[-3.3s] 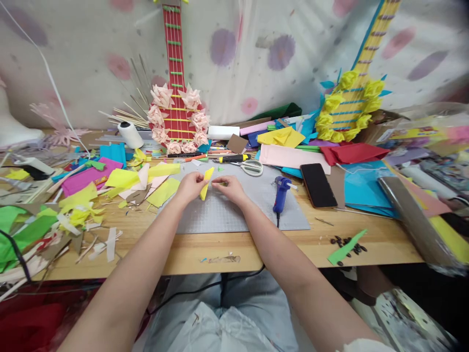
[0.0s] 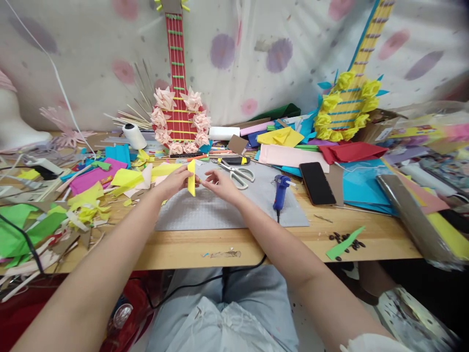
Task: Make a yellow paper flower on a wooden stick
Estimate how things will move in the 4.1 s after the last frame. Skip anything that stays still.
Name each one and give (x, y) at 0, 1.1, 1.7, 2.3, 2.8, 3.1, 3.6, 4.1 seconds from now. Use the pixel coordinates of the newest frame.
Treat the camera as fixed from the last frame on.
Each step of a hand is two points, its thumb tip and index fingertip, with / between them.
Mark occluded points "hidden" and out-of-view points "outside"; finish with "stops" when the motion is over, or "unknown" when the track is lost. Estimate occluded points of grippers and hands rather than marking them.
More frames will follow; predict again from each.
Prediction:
folded yellow paper flower: (191, 178) (198, 184) (196, 180) (201, 181) (204, 184) (204, 184) (203, 184) (199, 185)
left hand: (194, 175)/(196, 172) (198, 182)/(199, 181) (197, 179)/(193, 180) (202, 180)/(199, 180) (205, 183)/(201, 182) (206, 183)/(204, 179) (204, 182)/(201, 180) (201, 181)/(196, 175)
right hand: (203, 182)/(205, 175) (214, 172)/(219, 174) (237, 149)/(241, 145) (205, 181)/(209, 173) (205, 184)/(209, 176) (206, 184)/(212, 177) (204, 184)/(211, 180) (207, 185)/(202, 178)

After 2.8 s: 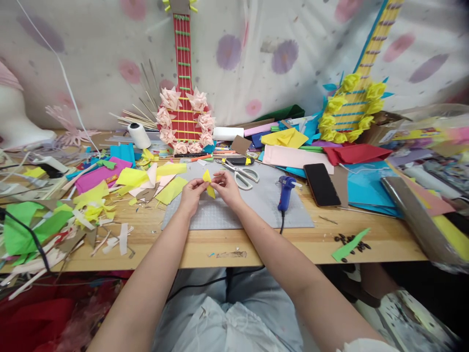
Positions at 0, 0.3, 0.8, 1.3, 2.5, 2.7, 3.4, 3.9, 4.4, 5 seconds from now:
folded yellow paper flower: (209, 184) (209, 183) (208, 184) (205, 185) (212, 188) (213, 188) (219, 189) (212, 191) stops
left hand: (210, 183)/(206, 182) (212, 183)/(209, 179) (210, 181)/(206, 180) (207, 181)/(201, 175) (208, 185)/(219, 170) (209, 184)/(215, 167) (210, 187)/(213, 181) (209, 187)/(216, 179) (210, 187)/(213, 186) (215, 190)/(216, 184)
right hand: (211, 183)/(214, 176) (211, 184)/(217, 177) (209, 184)/(216, 179) (213, 185)/(207, 178) (219, 186)/(216, 186) stops

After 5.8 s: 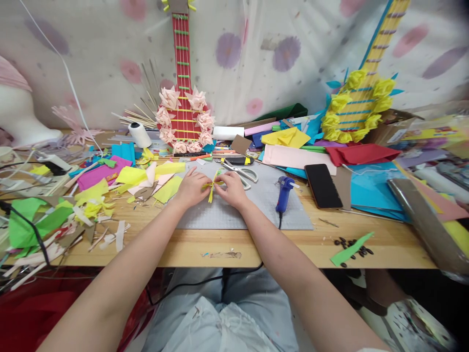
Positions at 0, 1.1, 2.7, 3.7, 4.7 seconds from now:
folded yellow paper flower: (213, 186) (211, 187) (204, 181) (207, 184) (207, 186)
white-handled scissors: (244, 174) (244, 174) hidden (261, 167) (261, 167)
left hand: (209, 187)/(212, 185) (208, 188)/(210, 187) (200, 182)/(203, 181) (204, 184)/(206, 183) (205, 186)/(205, 187)

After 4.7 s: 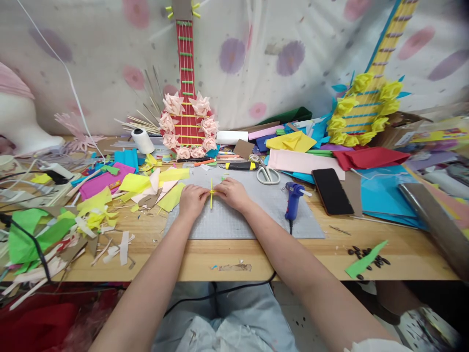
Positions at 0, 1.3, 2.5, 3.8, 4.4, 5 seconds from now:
folded yellow paper flower: (212, 193) (203, 167) (190, 161) (211, 176) stops
black and yellow utility knife: (240, 166) (234, 165) (237, 174) (235, 177) (237, 175) (242, 172)
left hand: (210, 193)/(210, 193) (196, 176)/(195, 176) (186, 172)/(184, 172) (217, 161)/(219, 160) (235, 157)/(235, 158) (250, 161)/(248, 161)
right hand: (213, 194)/(215, 192) (236, 171)/(234, 162) (232, 160)/(232, 158) (240, 176)/(233, 170) (248, 171)/(243, 166) (250, 171)/(245, 167)

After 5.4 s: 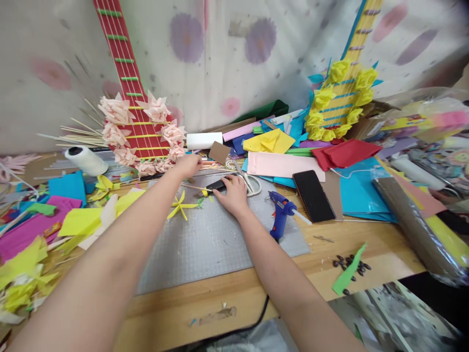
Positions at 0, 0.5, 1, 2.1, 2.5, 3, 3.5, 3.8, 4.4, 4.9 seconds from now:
folded yellow paper flower: (180, 205) (180, 205) (178, 212) (178, 216) (178, 216) (180, 208) (183, 210) (201, 205) (192, 206) (190, 203)
black and yellow utility knife: (216, 187) (210, 176) (214, 180) stops
thin wooden stick: (193, 187) (163, 207) hidden (176, 200) (173, 205) hidden hidden hidden (198, 210) (194, 208)
blue hot glue gun: (281, 213) (291, 216) (292, 222) stops
left hand: (201, 165)/(200, 167) (160, 204)/(160, 204) (180, 224)/(180, 224) (183, 220)/(177, 205) (170, 214)/(172, 206) (122, 219)/(111, 215) (180, 214)/(180, 202) (195, 212)/(194, 200) (187, 212)/(183, 203) (182, 209)/(181, 202)
right hand: (215, 190)/(220, 179) (219, 180)/(219, 170) (199, 210)/(193, 207) (181, 207)/(178, 202) (175, 204)/(177, 202) (199, 203)/(195, 197) (197, 205)/(194, 202) (212, 198)/(210, 196) (199, 212)/(201, 209) (200, 206)/(200, 207)

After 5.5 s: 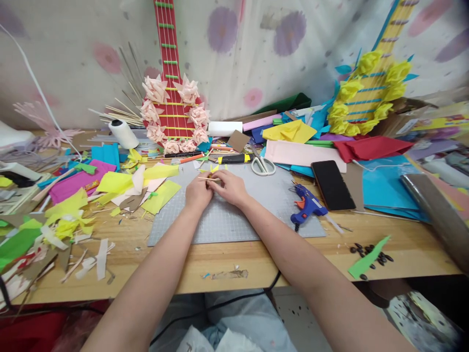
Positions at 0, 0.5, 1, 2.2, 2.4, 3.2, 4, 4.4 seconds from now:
left hand: (211, 183)/(215, 175) (210, 182)/(205, 168) (207, 181)/(205, 172) (215, 190)/(215, 174) (213, 189)/(214, 174) (211, 187)/(215, 176) (210, 184)/(216, 179) (208, 180)/(212, 172)
right hand: (211, 182)/(210, 180) (216, 180)/(210, 175) (215, 181)/(211, 180) (224, 186)/(218, 179) (219, 188)/(217, 181) (219, 185)/(216, 182) (217, 185)/(212, 180) (215, 182)/(212, 175)

